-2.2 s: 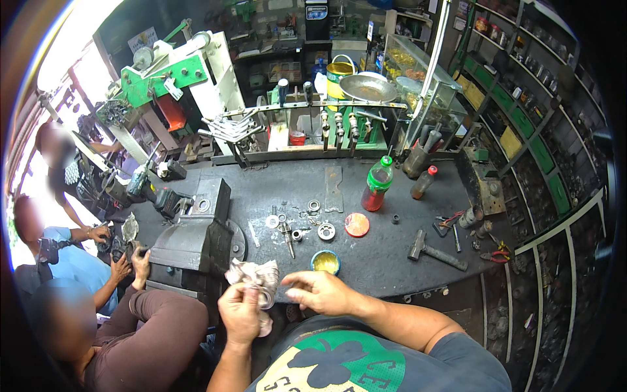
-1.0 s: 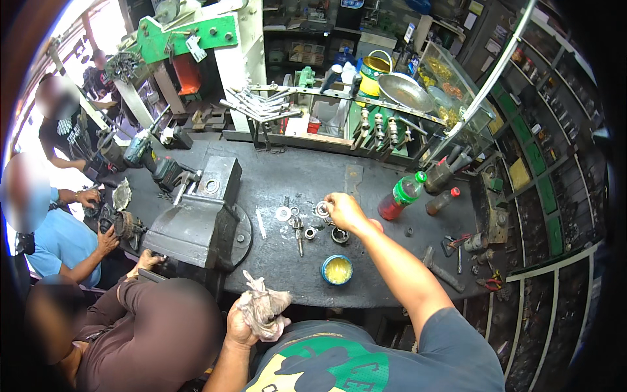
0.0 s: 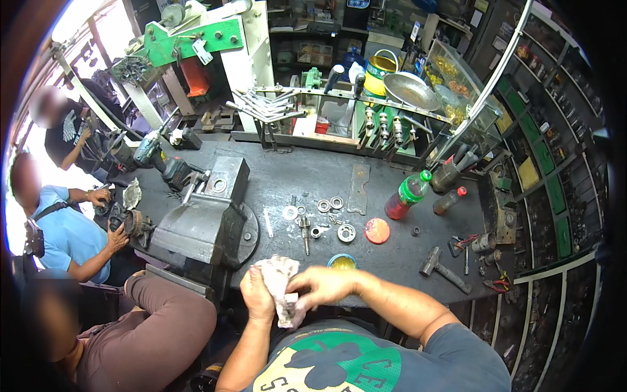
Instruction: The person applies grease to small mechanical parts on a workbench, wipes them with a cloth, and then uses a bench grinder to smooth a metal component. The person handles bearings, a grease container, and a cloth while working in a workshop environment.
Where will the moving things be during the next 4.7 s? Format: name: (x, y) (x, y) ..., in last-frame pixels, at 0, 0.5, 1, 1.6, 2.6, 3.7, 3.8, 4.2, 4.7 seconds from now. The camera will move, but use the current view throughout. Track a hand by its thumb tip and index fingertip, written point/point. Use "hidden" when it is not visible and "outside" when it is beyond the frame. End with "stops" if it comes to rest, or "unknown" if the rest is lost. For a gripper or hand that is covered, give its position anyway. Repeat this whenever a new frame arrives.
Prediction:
stained white cloth: (279, 283) (260, 296) (306, 269) (323, 279) (320, 273) (249, 298) (258, 289) (274, 246) (280, 248)
short cylindrical metal sleeve: (316, 232) (316, 230) (316, 271) (336, 286) (330, 293) hidden hidden hidden hidden
steel shaft with pinion gear: (305, 232) (305, 232) (305, 232) (305, 232) (305, 232) (305, 232) (308, 231) (309, 246) (315, 359)
left hand: (252, 267)/(270, 269) (229, 288)/(256, 270) (305, 267)/(311, 260) (320, 282)/(326, 270) (315, 272)/(323, 266) (237, 294)/(246, 288) (244, 285)/(251, 278) (276, 246)/(273, 234) (325, 352)/(313, 341)
right hand: (295, 303)/(287, 291) (318, 236)/(316, 224) (317, 281)/(314, 264) (332, 294)/(334, 279) (328, 299)/(332, 284) (306, 235)/(319, 231) (306, 240)/(320, 235) (311, 251)/(319, 252) (326, 353)/(319, 348)

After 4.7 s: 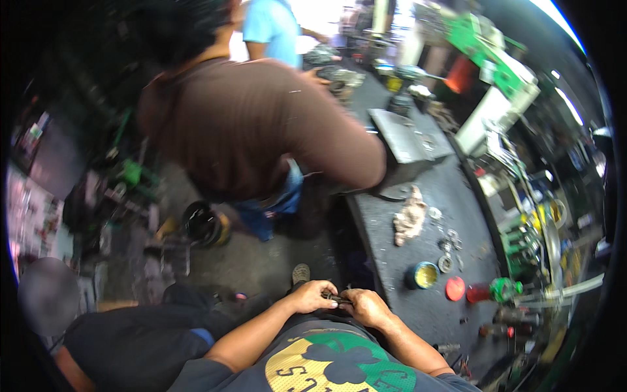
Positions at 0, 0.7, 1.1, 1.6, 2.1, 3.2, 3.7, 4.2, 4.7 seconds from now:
steel shaft with pinion gear: (336, 298) (194, 287) (161, 247) (144, 216) (165, 133) (231, 39) (254, 31) (281, 24) (304, 20)
left hand: (335, 305)/(337, 291) (202, 294)/(199, 288) (169, 255)/(170, 245) (153, 219)/(153, 215) (171, 138)/(174, 134) (236, 42)/(238, 43) (255, 35)/(257, 36) (282, 28)/(282, 30) (305, 23)/(305, 24)
right hand: (342, 305)/(343, 296) (266, 288)/(263, 272) (222, 255)/(228, 244) (221, 233)/(228, 230) (219, 202)/(227, 201) (262, 100)/(270, 104) (296, 63)/(302, 66) (319, 65)/(322, 70) (339, 54)/(341, 58)

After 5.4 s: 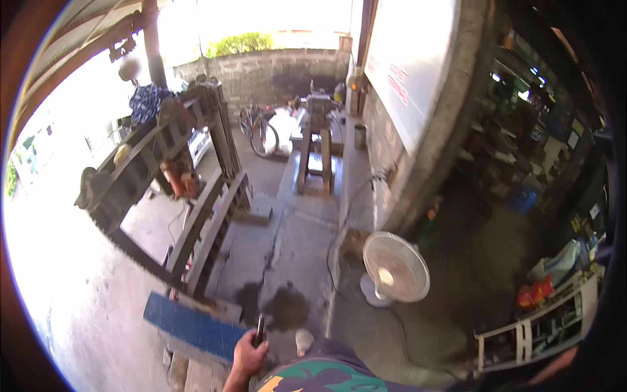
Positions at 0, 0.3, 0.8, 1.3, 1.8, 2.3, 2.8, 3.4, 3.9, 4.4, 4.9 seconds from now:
steel shaft with pinion gear: (259, 331) (253, 238) (277, 138) (282, 117) (285, 111) (292, 116) stops
left hand: (267, 340)/(264, 331) (257, 247)/(253, 244) (276, 143)/(272, 137) (282, 118)/(279, 117) (282, 111)/(281, 111) (287, 116)/(287, 115) (289, 114)/(289, 117) (290, 118)/(286, 116) stops
right hand: (370, 365)/(371, 363) (334, 259)/(335, 256) (316, 184)/(318, 186) (316, 125)/(313, 130) (316, 126)/(314, 130) (299, 116)/(297, 117) stops

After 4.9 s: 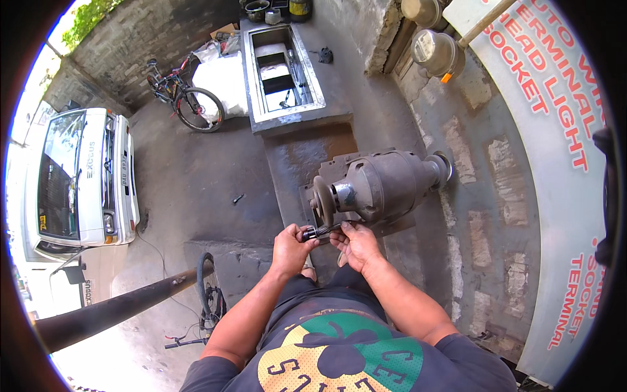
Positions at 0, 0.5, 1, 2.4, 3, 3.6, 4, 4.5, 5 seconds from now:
steel shaft with pinion gear: (321, 231) (326, 229) (325, 228) (316, 230) (324, 228) (329, 242) (330, 234) (329, 238) (327, 246)
left hand: (316, 243)/(298, 241) (322, 239)/(312, 224) (320, 236)/(306, 221) (309, 241)/(296, 229) (318, 234)/(299, 225) (324, 249)/(314, 228) (324, 236)/(317, 225) (323, 241)/(322, 234) (333, 253)/(327, 250)
right hand: (344, 222)/(339, 223) (349, 223)/(346, 224) (347, 222)/(342, 221) (337, 224)/(332, 223) (345, 226)/(340, 225) (330, 252)/(332, 245) (335, 238)/(337, 235) (331, 242)/(324, 245) (334, 247)/(329, 242)

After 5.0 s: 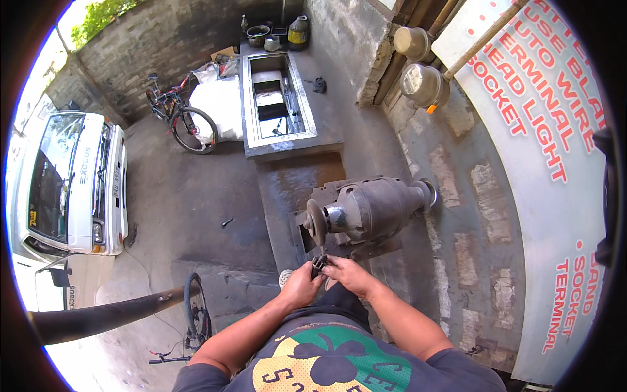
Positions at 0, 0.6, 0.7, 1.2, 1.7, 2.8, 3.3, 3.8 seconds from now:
steel shaft with pinion gear: (318, 266) (324, 256) (324, 254) (323, 256) (328, 256) (324, 264) (326, 254) (328, 258)
left hand: (324, 273)/(318, 270) (330, 262)/(324, 266) (331, 262)/(326, 267) (332, 268)/(327, 267) (333, 272)/(327, 279) (329, 273)/(324, 273) (336, 263)/(334, 271) (333, 268)/(333, 269)
right hand: (325, 267)/(320, 263) (323, 254)/(319, 254) (322, 254)/(321, 253) (320, 258)/(320, 260) (322, 259)/(328, 258) (329, 264)/(328, 258) (323, 256)/(324, 253) (323, 263)/(325, 259)

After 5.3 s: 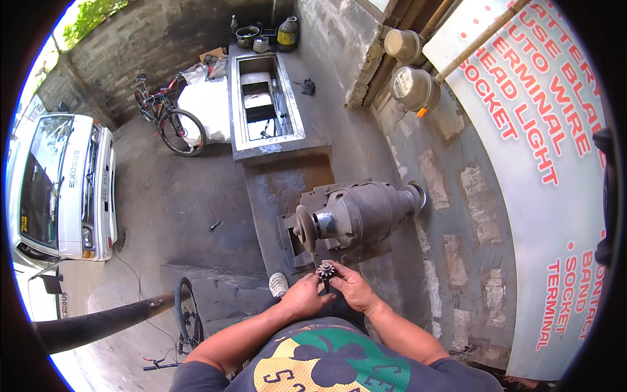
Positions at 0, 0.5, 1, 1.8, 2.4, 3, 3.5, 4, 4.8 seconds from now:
steel shaft with pinion gear: (326, 275) (326, 285) (319, 263) (320, 266) (320, 260) (317, 262) (321, 259) (317, 260) (320, 266)
left hand: (332, 291)/(324, 277) (311, 275)/(313, 266) (308, 259)/(313, 255) (309, 265)/(313, 255) (311, 261)/(316, 255) (308, 263)/(311, 254) (311, 261)/(315, 254) (309, 260)/(311, 253) (312, 267)/(317, 256)
right hand: (329, 278)/(323, 262) (323, 275)/(319, 283) (322, 259)/(320, 269) (321, 266)/(322, 278) (319, 258)/(324, 268) (318, 263)/(321, 271) (319, 261)/(326, 269) (319, 264)/(326, 267) (322, 270)/(322, 279)

